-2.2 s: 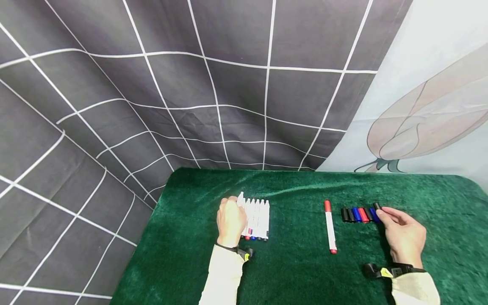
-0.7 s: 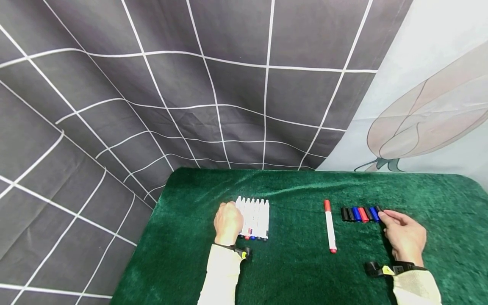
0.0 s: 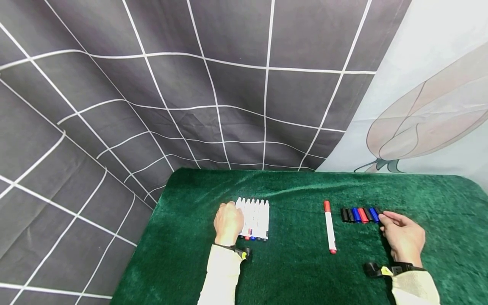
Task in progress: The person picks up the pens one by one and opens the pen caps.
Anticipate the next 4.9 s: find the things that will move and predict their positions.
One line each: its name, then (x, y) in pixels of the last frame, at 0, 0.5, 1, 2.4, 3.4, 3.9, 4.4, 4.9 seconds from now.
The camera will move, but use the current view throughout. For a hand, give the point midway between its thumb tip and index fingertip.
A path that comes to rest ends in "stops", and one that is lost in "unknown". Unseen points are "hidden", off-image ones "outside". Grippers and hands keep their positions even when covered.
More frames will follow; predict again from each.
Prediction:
white marker with black end: (237, 207) (232, 217) stops
white marker with red end: (330, 231) (330, 231) (330, 231) (331, 231) (317, 227) (303, 223) (301, 219) (296, 216)
red marker cap: (326, 207) (326, 207) (326, 207) (328, 206) (330, 213) (323, 207) (326, 216) (323, 219)
left hand: (239, 211) (241, 206) (260, 201) (335, 257) (315, 245) (299, 231) (292, 221) (288, 215)
right hand: (387, 215) (388, 214) (386, 211) (353, 207) (349, 208) (344, 209) (332, 208) (322, 218)

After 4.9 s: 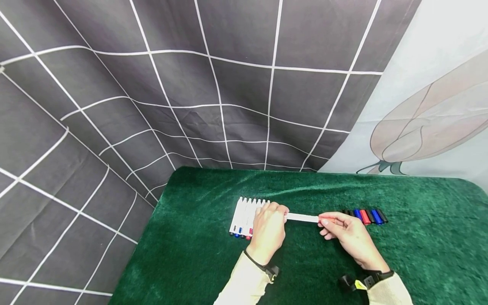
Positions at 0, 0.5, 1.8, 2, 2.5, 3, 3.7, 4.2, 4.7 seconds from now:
white marker with red end: (298, 217) (300, 219) (307, 224) (307, 224) (308, 226) stops
red marker cap: (325, 220) (320, 221) (316, 224) (316, 224) (315, 225) stops
left hand: (290, 216) (305, 217) (314, 227) (314, 227) (312, 231) (311, 233) stops
right hand: (324, 219) (321, 221) (318, 224) (318, 224) (317, 225) (317, 226) stops

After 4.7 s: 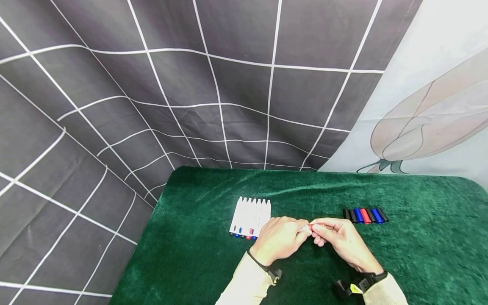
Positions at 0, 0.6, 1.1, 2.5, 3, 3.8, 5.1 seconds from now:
white marker with red end: (305, 228) (304, 228) (304, 228) (301, 221) (299, 220) (291, 214) (266, 200)
red marker cap: (313, 226) (315, 226) (315, 226) (314, 219) (318, 218) (334, 209) (364, 202)
left hand: (308, 234) (309, 234) (310, 235) (308, 225) (306, 221) (298, 214) (270, 200)
right hand: (316, 229) (315, 229) (315, 228) (316, 221) (321, 218) (333, 208) (368, 204)

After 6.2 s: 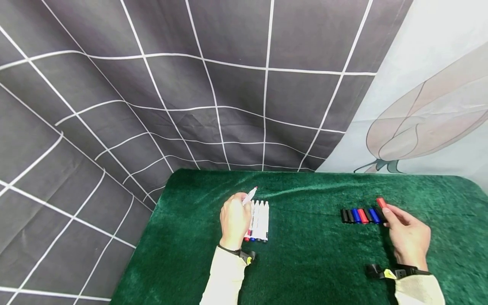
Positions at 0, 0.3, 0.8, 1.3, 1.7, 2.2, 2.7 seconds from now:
white marker with red end: (246, 200) (243, 199) (237, 199) (233, 203) stops
left hand: (250, 199) (246, 199) (238, 201) (233, 207) (233, 212) stops

